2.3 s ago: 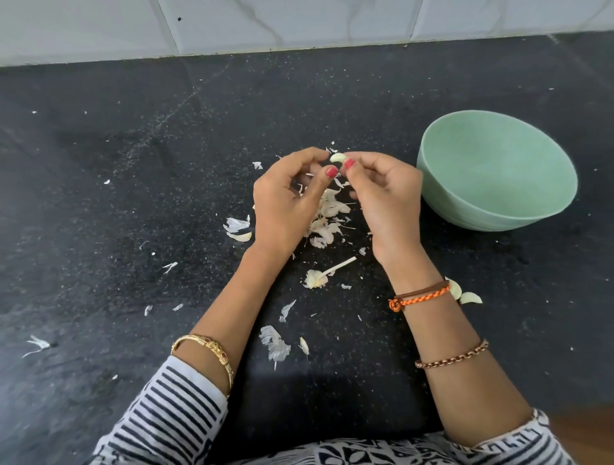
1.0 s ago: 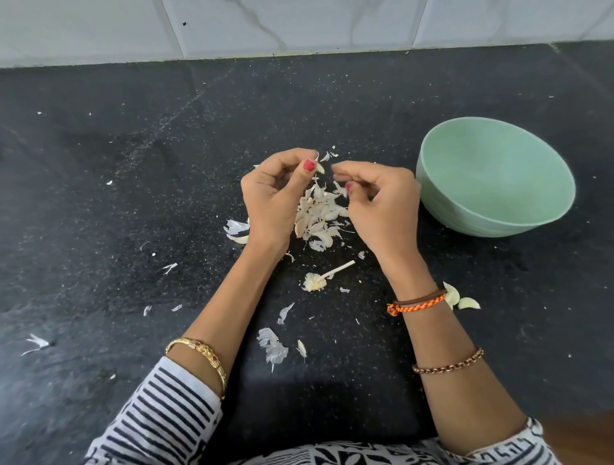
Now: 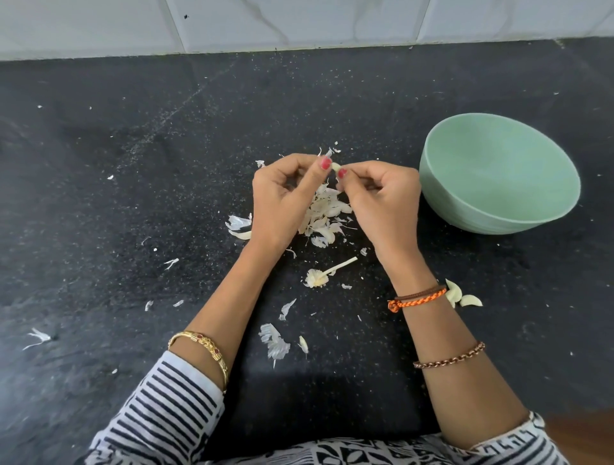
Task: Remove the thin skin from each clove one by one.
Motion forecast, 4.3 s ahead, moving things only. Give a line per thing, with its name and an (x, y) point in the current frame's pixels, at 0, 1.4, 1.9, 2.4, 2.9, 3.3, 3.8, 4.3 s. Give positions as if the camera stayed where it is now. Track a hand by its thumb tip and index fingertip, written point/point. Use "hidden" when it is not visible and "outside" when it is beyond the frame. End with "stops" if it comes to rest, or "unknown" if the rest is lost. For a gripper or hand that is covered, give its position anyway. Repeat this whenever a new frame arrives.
garlic clove: (335, 167) (333, 170) (328, 179) (359, 186) (442, 281) (447, 295) hidden hidden
left hand: (325, 154)/(332, 161) (322, 164)/(328, 166) (321, 165)/(321, 182) (314, 177)/(315, 187) (322, 195)/(318, 174) (342, 211)/(343, 200) (336, 210)/(336, 216) (298, 192)/(315, 174)
right hand: (342, 169)/(332, 167) (334, 172)/(333, 163) (327, 178)/(335, 159) (367, 182)/(354, 179) (451, 277)/(439, 269) (458, 291)/(434, 277) (436, 277)/(421, 277) (346, 207)/(332, 186)

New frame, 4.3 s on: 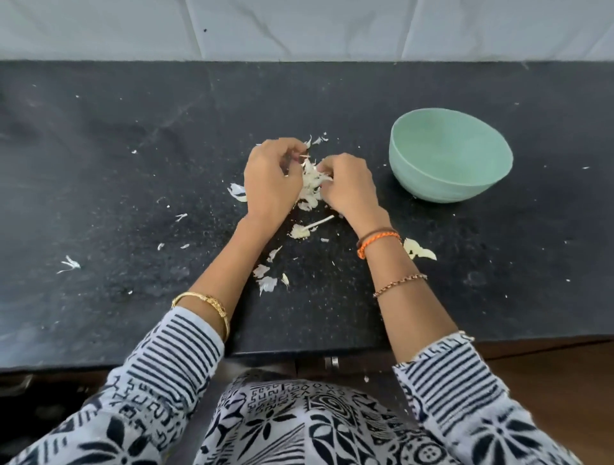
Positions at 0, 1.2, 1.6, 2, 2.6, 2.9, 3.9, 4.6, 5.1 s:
garlic clove: (324, 178) (332, 145) (326, 146) (323, 147) (325, 150) (319, 153) (325, 151) (325, 149) (321, 152)
left hand: (288, 163)/(302, 149) (320, 145)/(326, 141) (321, 141)/(327, 140) (320, 141)/(323, 139) (320, 148)/(323, 134) (319, 152)/(322, 151) (316, 150)/(323, 141) (319, 149)/(317, 126) (318, 147)/(321, 129)
right hand: (329, 182)/(318, 165) (334, 149)/(333, 136) (330, 150)/(330, 133) (331, 148)/(324, 141) (335, 149)/(329, 145) (323, 152)/(322, 147) (334, 145)/(325, 143) (334, 146)/(326, 150) (327, 155)/(320, 158)

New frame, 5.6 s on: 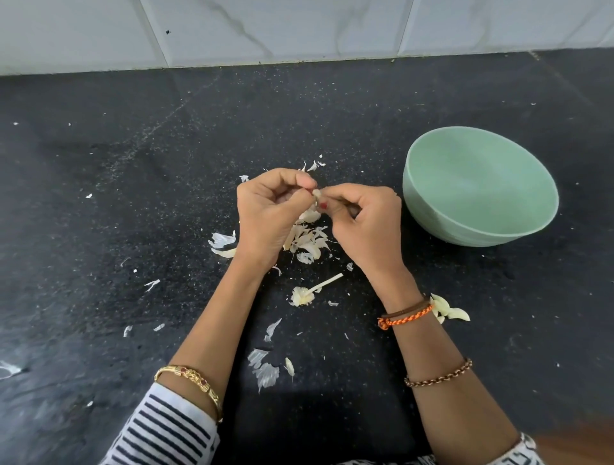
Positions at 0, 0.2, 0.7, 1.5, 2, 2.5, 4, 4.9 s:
garlic clove: (318, 195) (326, 188) (325, 191) (327, 192) (325, 186) (323, 183) (317, 193) (320, 186)
left hand: (310, 192)/(315, 183) (308, 191)/(318, 178) (314, 189)/(319, 175) (317, 194)/(309, 184) (315, 187)/(301, 165) (316, 182)/(321, 186) (316, 187)/(317, 195) (315, 178)/(315, 190)
right hand: (321, 196)/(314, 190) (329, 192)/(325, 183) (334, 192)/(327, 174) (342, 190)/(326, 181) (339, 184)/(329, 179) (326, 188)/(323, 173) (316, 199)/(315, 190) (323, 187)/(315, 180)

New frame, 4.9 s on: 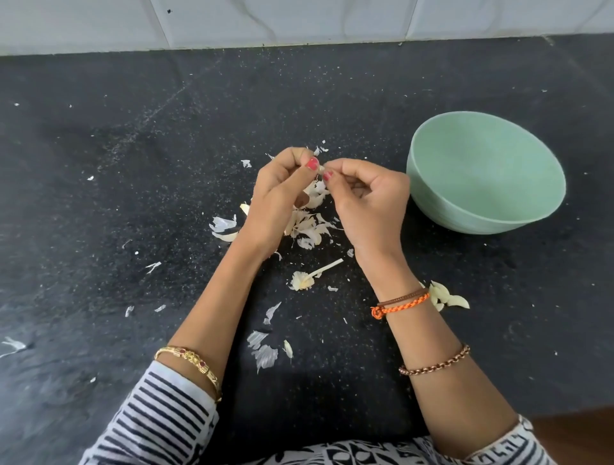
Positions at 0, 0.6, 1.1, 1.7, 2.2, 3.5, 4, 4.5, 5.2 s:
garlic clove: (321, 171) (319, 176) (320, 180) (338, 164) (326, 175) (326, 173) (320, 172) (333, 164) (325, 178)
left hand: (316, 162)/(316, 174) (313, 164)/(313, 179) (311, 164)/(312, 174) (292, 159)/(303, 151) (318, 171)/(330, 169) (307, 175)/(318, 174) (311, 170)/(323, 180) (309, 167)/(291, 208) (319, 168)/(326, 171)
right hand: (325, 172)/(316, 164) (319, 177)/(316, 168) (316, 183)/(324, 187) (338, 168)/(333, 167) (336, 175)/(324, 167) (340, 165)/(330, 159) (330, 168)/(323, 157) (339, 166)/(331, 158) (335, 169)/(322, 174)

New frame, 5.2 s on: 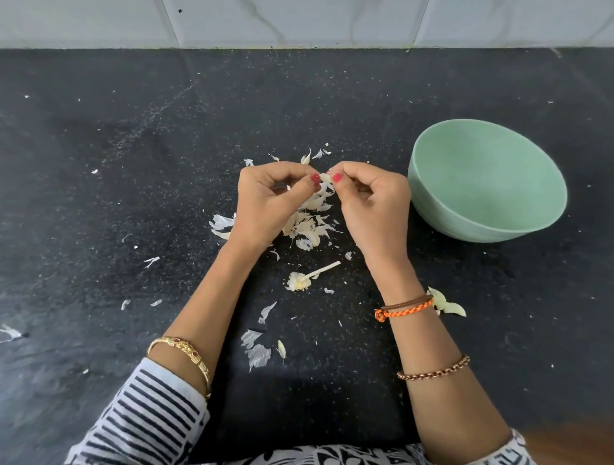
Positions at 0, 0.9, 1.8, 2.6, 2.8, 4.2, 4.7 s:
garlic clove: (326, 179) (326, 179) (329, 176) (325, 179) (328, 178) (338, 176) (307, 162)
left hand: (320, 169)/(327, 173) (315, 172)/(326, 176) (321, 175)/(332, 182) (321, 164)/(324, 176) (318, 163)/(322, 185) (329, 162)/(316, 198) (294, 144)/(297, 166)
right hand: (336, 171)/(323, 176) (334, 171)/(323, 171) (331, 174)/(326, 171) (324, 174)/(325, 172) (331, 167)/(327, 172) (350, 166)/(336, 177) (327, 180)/(326, 176)

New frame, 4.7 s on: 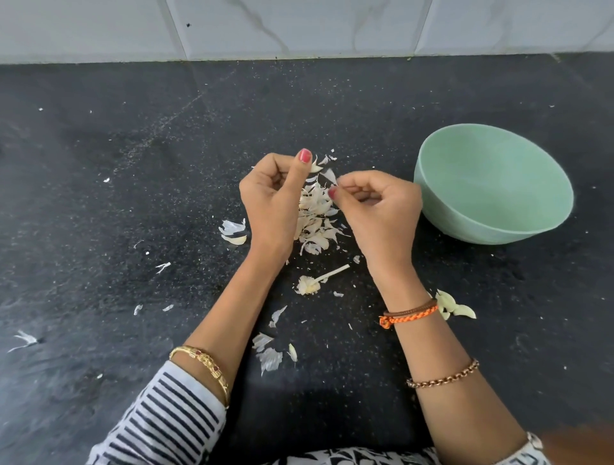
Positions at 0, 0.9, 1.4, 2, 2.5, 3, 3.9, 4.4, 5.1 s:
garlic clove: (315, 168) (328, 184) (361, 172) (441, 300) hidden hidden hidden hidden hidden
garlic clove: hidden hidden hidden hidden hidden hidden (334, 178) (325, 179) (319, 182)
left hand: (302, 151)/(305, 172) (316, 160)/(309, 201) (324, 182)/(330, 172) (326, 196)/(334, 187) (295, 190)/(311, 177) (290, 176)/(307, 163) (309, 173)/(319, 171) (313, 178)/(325, 177) (317, 185)/(319, 191)
right hand: (334, 185)/(333, 181) (339, 173)/(332, 202) (368, 178)/(364, 167) (449, 300)/(444, 286) (415, 273)/(401, 260) (362, 206)/(348, 183) (344, 176)/(333, 168) (338, 177)/(330, 164) (335, 181)/(320, 176)

